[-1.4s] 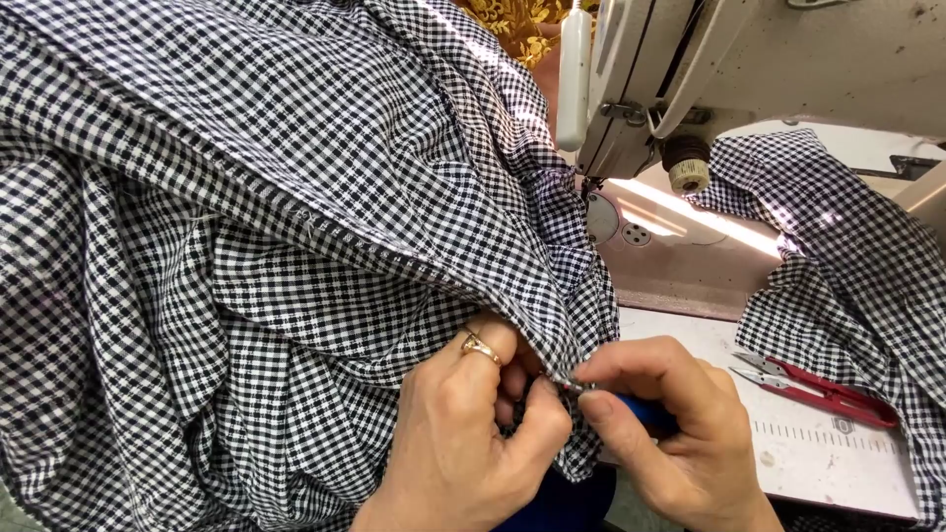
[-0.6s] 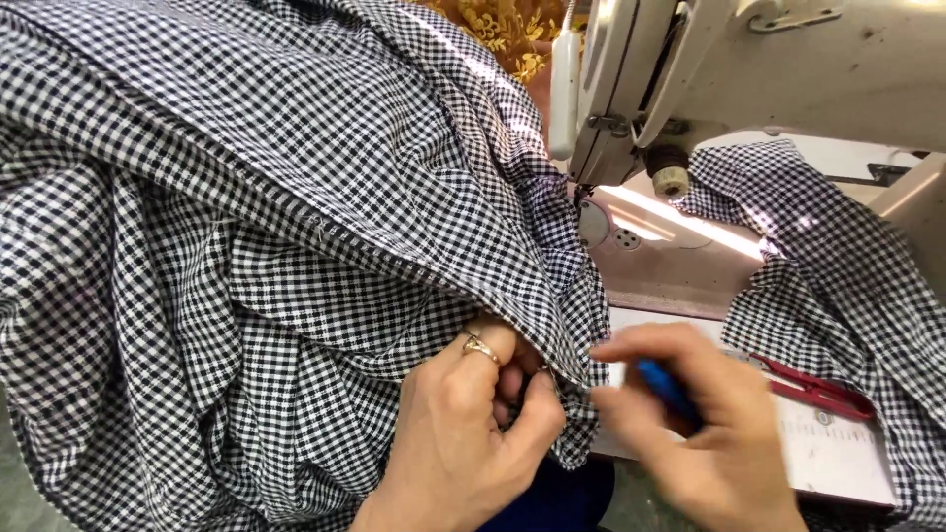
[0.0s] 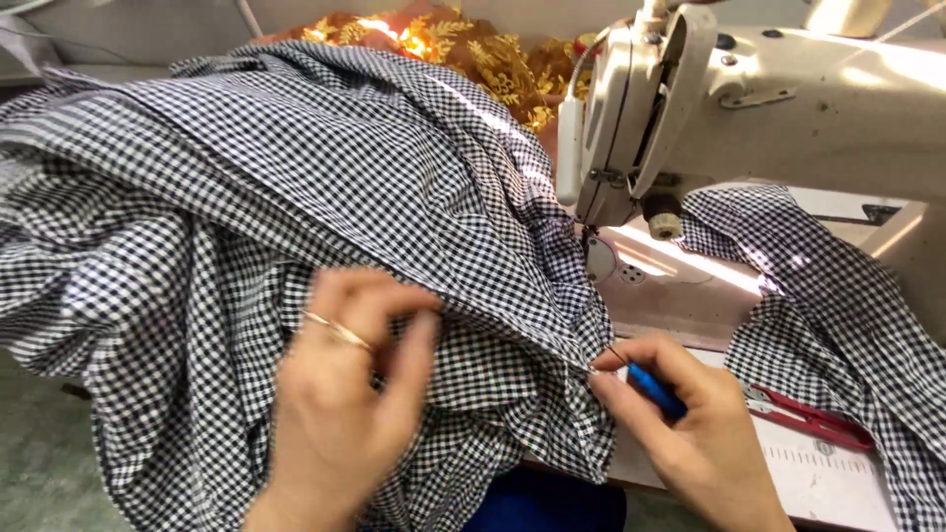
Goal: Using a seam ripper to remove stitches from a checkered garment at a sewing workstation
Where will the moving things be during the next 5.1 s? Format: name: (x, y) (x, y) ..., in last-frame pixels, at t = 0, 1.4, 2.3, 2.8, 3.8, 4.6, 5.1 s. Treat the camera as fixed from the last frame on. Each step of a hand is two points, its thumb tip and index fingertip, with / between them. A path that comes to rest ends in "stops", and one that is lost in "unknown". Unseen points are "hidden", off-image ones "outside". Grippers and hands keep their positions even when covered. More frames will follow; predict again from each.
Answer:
blue-handled seam ripper: (647, 384) (684, 361) (682, 392) (674, 395) (670, 393) (664, 398) (671, 392)
black-and-white checkered garment: (318, 281) (379, 236) (382, 246) stops
left hand: (425, 320)/(429, 303) (623, 362)/(594, 354) (591, 372)/(579, 367) (590, 374)/(582, 370) (586, 372)/(582, 374) (587, 374)/(579, 379) (585, 377)/(578, 381)
right hand: (598, 385)/(597, 376) (634, 354)/(625, 346) (646, 380)/(623, 347) (633, 380)/(615, 342) (628, 374)/(608, 343) (624, 386)/(605, 344) (630, 372)/(605, 345)

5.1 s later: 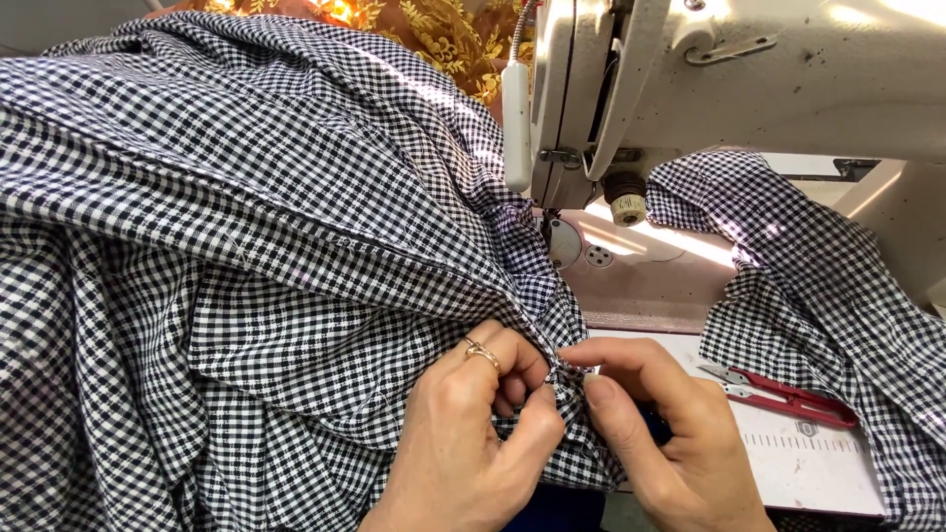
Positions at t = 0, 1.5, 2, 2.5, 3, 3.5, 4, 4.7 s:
blue-handled seam ripper: (639, 406) (634, 414) (652, 413) (628, 419) (676, 417) (634, 412) (623, 411) (613, 405)
right hand: (592, 387)/(564, 356) (595, 400)/(577, 364) (602, 387)/(580, 358) (588, 404)/(569, 363) (621, 393)/(601, 362) (595, 400)/(581, 362) (584, 399)/(572, 365) (570, 402)/(561, 359)

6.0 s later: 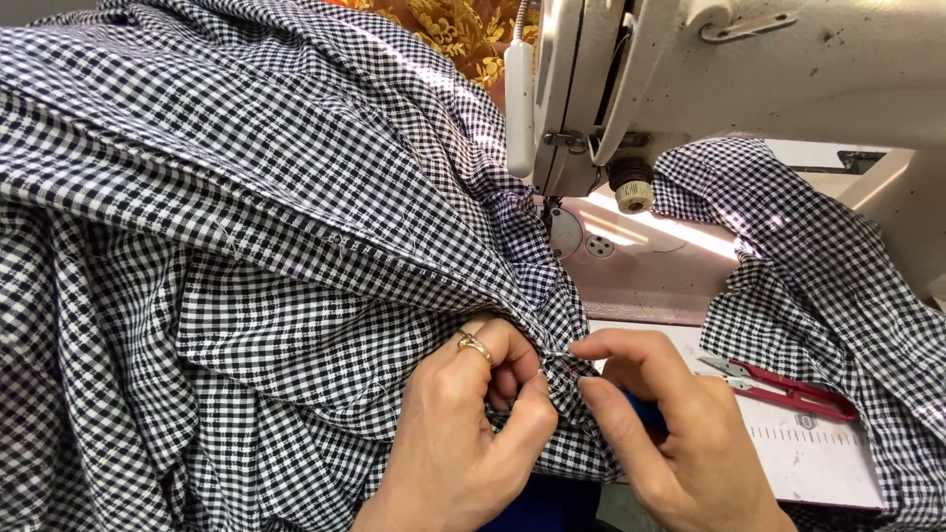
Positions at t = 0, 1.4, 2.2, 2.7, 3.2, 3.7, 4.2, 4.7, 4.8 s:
blue-handled seam ripper: (633, 400) (665, 400) (629, 390) (620, 396) (618, 401) (653, 401) (618, 399) stops
right hand: (590, 388)/(576, 350) (628, 384)/(604, 353) (591, 378)/(577, 338) (575, 383)/(566, 346) (575, 393)/(563, 346) (598, 380)/(573, 352) (578, 388)/(557, 349) (575, 386)/(554, 347) (571, 384)/(551, 350)

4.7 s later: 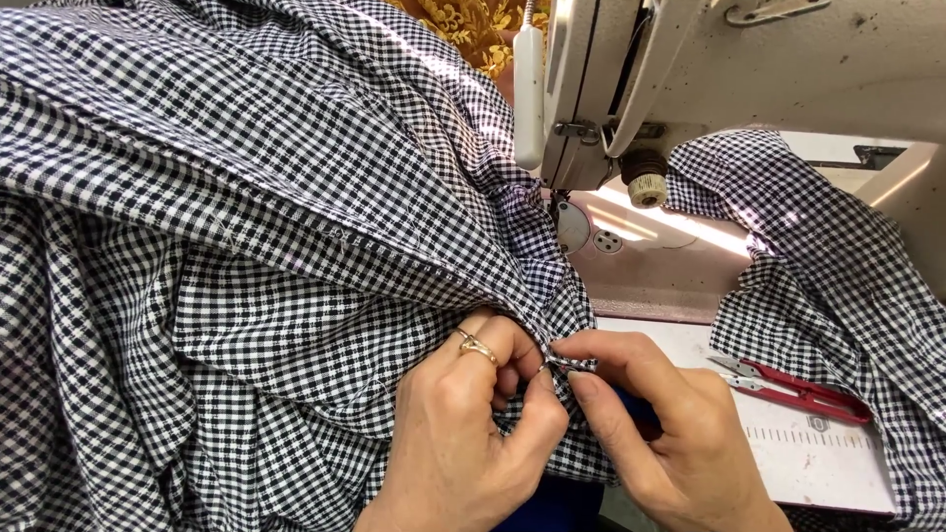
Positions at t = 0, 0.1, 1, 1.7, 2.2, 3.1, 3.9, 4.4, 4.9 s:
blue-handled seam ripper: (627, 399) (628, 400) (622, 389) (624, 399) (624, 402) (620, 400) (623, 380) (630, 404) (629, 401)
right hand: (583, 386)/(562, 345) (579, 384)/(559, 348) (579, 384)/(578, 344) (583, 388)/(571, 351) (582, 389)/(572, 355) (579, 386)/(571, 356) (576, 365)/(579, 353) (584, 389)/(570, 350) (581, 384)/(569, 348)

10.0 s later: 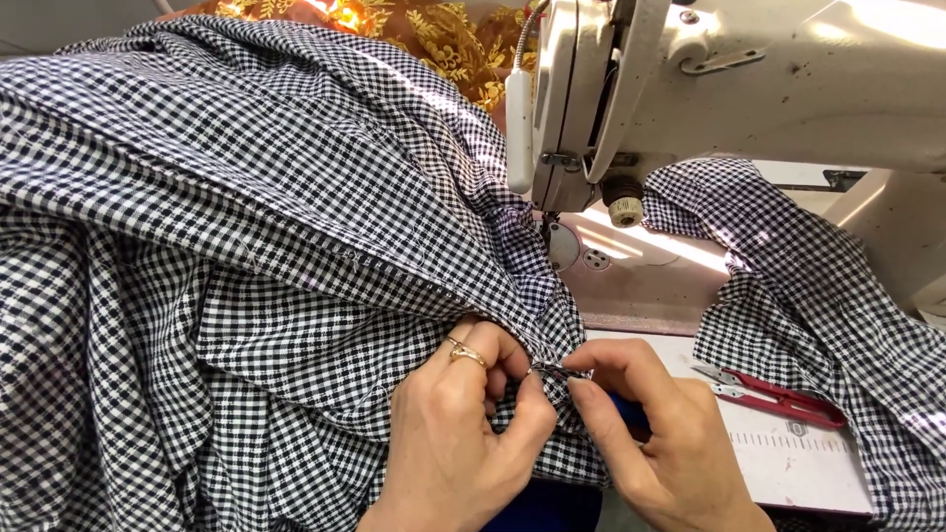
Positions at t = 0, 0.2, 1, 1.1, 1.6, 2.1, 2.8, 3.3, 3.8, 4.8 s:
blue-handled seam ripper: (624, 406) (618, 404) (616, 409) (637, 436) (648, 430) (628, 433) (638, 422) (631, 425) (626, 424) (616, 460)
left hand: (529, 383)/(518, 378) (528, 382)/(516, 382) (538, 391)/(514, 392) (531, 404)/(495, 417) (535, 399)/(520, 402) (533, 401)/(519, 399) (529, 395)/(511, 404) stops
right hand: (579, 390)/(568, 361) (572, 386)/(564, 359) (569, 393)/(556, 368) (589, 424)/(579, 408) (601, 412)/(588, 394) (577, 427)/(580, 391) (588, 399)/(590, 389) (581, 406)/(578, 381) (575, 409)/(571, 384) (568, 467)/(567, 435)

